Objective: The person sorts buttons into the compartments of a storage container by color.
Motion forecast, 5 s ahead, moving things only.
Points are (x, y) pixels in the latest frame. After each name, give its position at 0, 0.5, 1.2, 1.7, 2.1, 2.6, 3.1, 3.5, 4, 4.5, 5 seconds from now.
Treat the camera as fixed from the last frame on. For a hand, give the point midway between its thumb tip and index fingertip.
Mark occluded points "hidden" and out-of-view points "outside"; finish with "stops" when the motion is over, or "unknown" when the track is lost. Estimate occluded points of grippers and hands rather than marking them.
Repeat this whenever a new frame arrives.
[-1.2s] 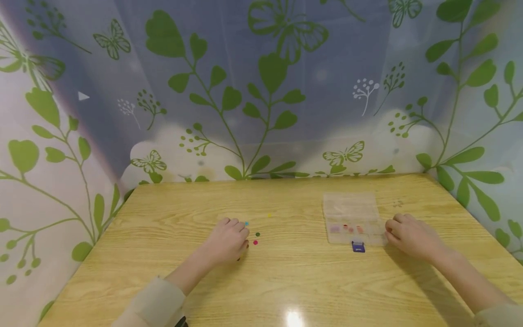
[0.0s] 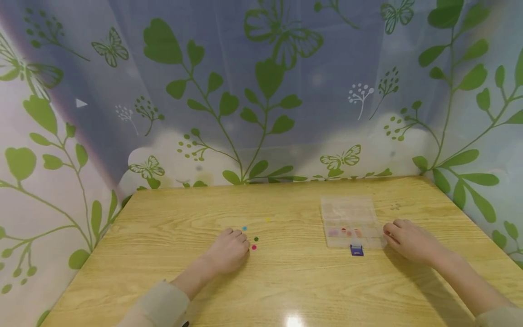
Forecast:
left hand: (246, 246) (244, 245) (250, 239) (276, 229) (295, 225) (310, 225) (334, 223) (344, 225) (350, 226) (353, 222) (355, 224)

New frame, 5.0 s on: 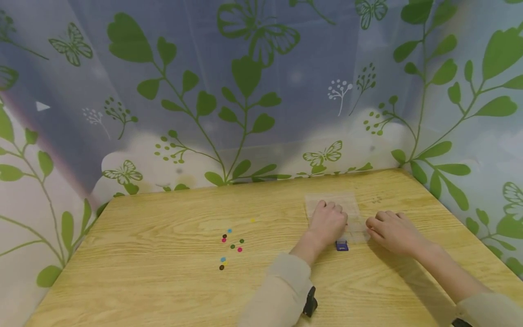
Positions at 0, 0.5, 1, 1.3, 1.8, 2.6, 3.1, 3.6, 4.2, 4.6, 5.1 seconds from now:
left hand: (339, 219) (328, 217) (315, 211) (305, 210) (291, 213) (247, 221) (230, 221) (225, 226) (228, 229) (229, 228) (234, 223)

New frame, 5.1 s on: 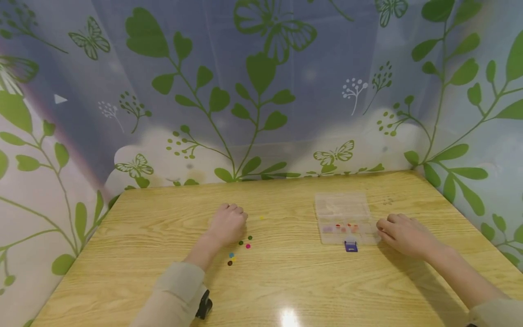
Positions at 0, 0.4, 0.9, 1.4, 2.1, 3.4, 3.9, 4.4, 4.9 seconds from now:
left hand: (243, 220) (252, 220) (265, 215) (284, 211) (315, 212) (350, 220) (362, 223) (362, 223) (357, 220)

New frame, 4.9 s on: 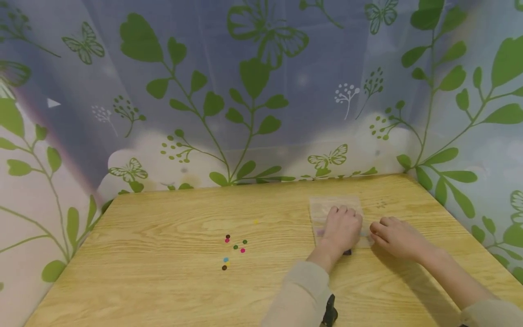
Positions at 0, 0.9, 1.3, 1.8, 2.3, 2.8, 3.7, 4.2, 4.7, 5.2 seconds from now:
left hand: (351, 223) (348, 223) (348, 226) (345, 233) (336, 246) (303, 247) (245, 244) (226, 247) (224, 254) (227, 256)

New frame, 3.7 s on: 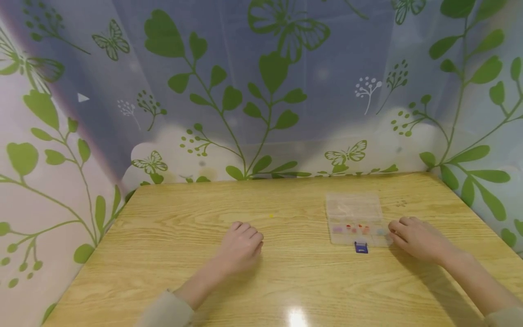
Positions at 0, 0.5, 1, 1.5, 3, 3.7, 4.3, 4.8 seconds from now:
left hand: (260, 237) (242, 240) (240, 246) (242, 249) (251, 234) (276, 227) (299, 220) (319, 218)

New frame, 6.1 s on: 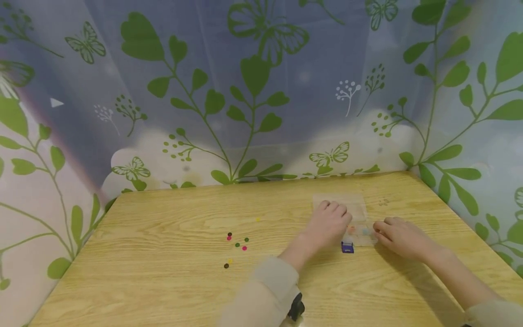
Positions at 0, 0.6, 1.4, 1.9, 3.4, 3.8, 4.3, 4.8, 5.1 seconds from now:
left hand: (342, 219) (349, 219) (357, 221) (354, 219) (328, 211) (318, 215) (294, 223) (266, 227) (250, 229)

